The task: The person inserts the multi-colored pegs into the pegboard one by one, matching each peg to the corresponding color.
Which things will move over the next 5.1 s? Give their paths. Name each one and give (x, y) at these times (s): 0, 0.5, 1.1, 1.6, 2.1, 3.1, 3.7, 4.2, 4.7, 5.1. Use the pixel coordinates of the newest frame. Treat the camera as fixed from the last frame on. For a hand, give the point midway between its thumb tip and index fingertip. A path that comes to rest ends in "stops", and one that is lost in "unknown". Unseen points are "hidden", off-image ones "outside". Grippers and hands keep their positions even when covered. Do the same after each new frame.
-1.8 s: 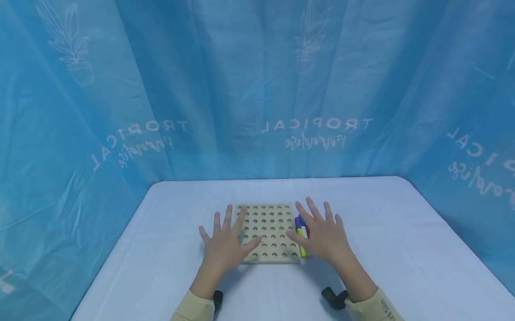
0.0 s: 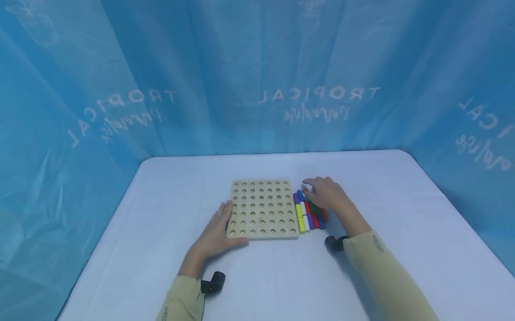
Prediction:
orange peg: (309, 193) (305, 189) (302, 178) (290, 170) (279, 171) (277, 173) stops
right hand: (305, 188) (304, 192) (300, 181) (290, 172) (279, 175) (276, 176) (276, 178) (279, 172) (305, 176) (320, 195)

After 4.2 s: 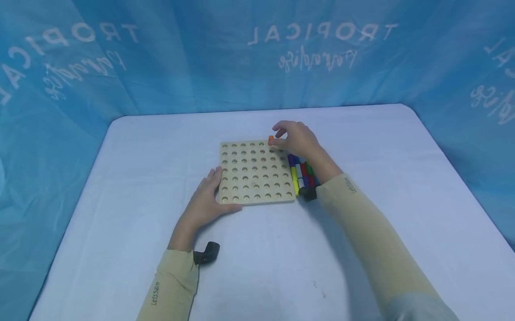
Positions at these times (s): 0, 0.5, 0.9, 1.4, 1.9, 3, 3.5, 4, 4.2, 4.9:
orange peg: (322, 178) (322, 178) (322, 178) (322, 176) (323, 168) (300, 136) (286, 134) (281, 136) stops
right hand: (274, 136) (303, 140) (319, 161) (321, 174) (321, 172) (300, 141) (287, 137) (281, 139) stops

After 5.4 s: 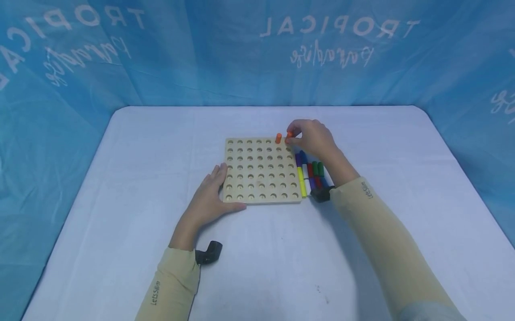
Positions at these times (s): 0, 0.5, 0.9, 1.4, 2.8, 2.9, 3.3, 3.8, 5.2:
green peg: (320, 169) (320, 169) (320, 169) (320, 169) (321, 164) (322, 163) (320, 155) (315, 144) (282, 142)
right hand: (289, 139) (288, 139) (294, 135) (313, 149) (322, 166) (322, 166) (322, 157) (316, 145) (283, 142)

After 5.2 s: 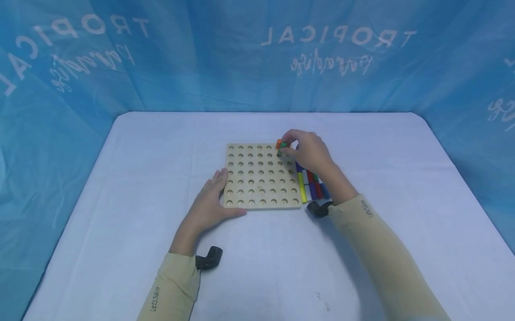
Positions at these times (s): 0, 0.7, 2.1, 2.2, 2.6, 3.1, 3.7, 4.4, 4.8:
green peg: (315, 177) (315, 177) (315, 177) (315, 177) (315, 177) (316, 173) (316, 172) (316, 170) (316, 165)
right hand: (283, 147) (281, 152) (297, 143) (301, 143) (313, 155) (317, 170) (317, 172) (317, 172) (318, 167)

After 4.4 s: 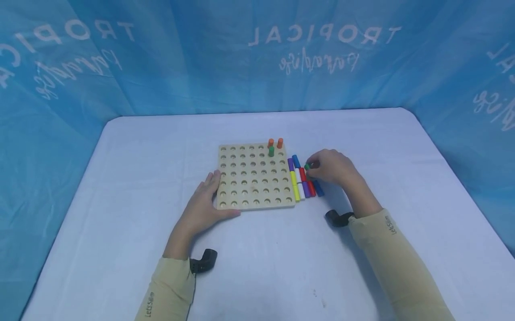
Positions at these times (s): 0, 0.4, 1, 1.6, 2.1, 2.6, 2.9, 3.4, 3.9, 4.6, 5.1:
green peg: (307, 168) (307, 163) (306, 153) (292, 145) (284, 145) (281, 148) stops
right hand: (309, 170) (310, 165) (306, 154) (295, 146) (286, 146) (282, 149) (282, 151) (285, 150) (297, 153) (297, 161) (298, 161)

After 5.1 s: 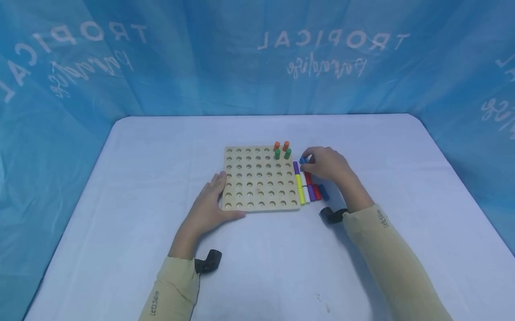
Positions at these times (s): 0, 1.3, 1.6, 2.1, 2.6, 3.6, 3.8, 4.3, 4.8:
blue peg: (303, 161) (290, 152) (285, 155) (281, 159) stops
right hand: (304, 164) (289, 154) (284, 156) (280, 161) (279, 164) (288, 158) (294, 155) (312, 159) (323, 174)

